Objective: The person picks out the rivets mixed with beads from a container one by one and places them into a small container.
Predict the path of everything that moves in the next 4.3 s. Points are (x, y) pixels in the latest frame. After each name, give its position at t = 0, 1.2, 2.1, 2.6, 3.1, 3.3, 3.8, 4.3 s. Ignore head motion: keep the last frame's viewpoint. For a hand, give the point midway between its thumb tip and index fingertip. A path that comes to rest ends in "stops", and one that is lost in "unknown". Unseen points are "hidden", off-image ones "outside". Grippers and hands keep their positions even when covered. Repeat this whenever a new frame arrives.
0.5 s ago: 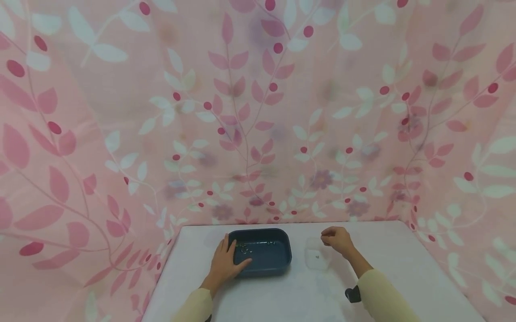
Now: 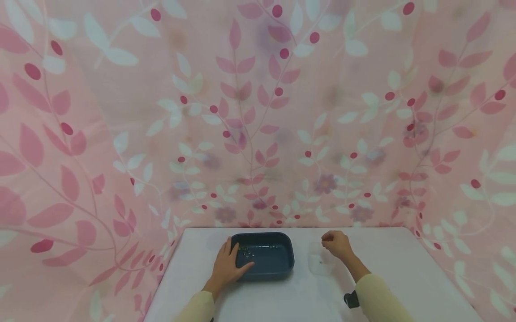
small metal rivet: (322, 241) (319, 247) (318, 247) (321, 251) (322, 252) (322, 254) hidden hidden
right hand: (322, 243) (318, 248) (317, 248) (320, 252) (322, 254) (322, 255) (318, 249) (314, 220)

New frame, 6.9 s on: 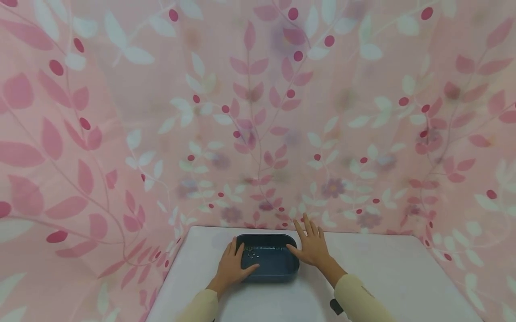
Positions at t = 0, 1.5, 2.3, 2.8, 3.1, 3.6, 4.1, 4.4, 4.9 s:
right hand: (289, 234) (278, 242) (263, 244) (260, 245) (259, 246) (256, 248) stops

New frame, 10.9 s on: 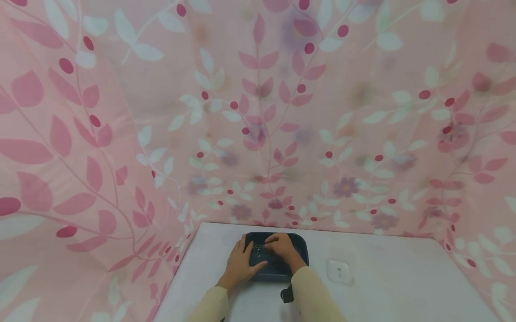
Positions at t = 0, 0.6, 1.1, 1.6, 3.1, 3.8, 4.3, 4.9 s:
small metal rivet: (265, 244) (273, 238) (281, 234) (299, 235) (338, 252) stops
right hand: (264, 246) (271, 239) (280, 236) (298, 236) (338, 251) stops

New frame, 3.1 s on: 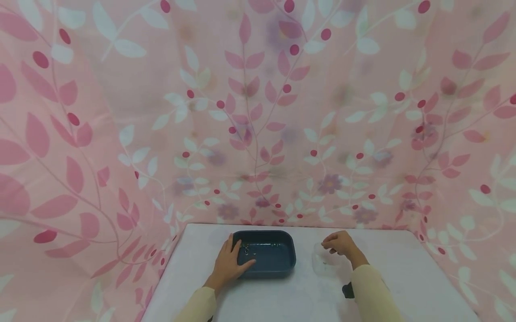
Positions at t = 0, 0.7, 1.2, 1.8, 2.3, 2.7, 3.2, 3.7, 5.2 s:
right hand: (323, 246) (323, 244) (325, 242) (326, 244) (326, 247) (327, 249) (326, 248) (326, 249) (326, 222)

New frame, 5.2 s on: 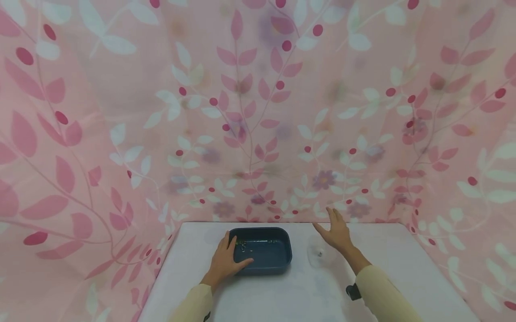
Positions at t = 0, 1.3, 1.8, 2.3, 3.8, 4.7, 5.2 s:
right hand: (320, 217) (299, 223) (294, 224) (292, 226) (273, 230) (265, 234) (256, 237)

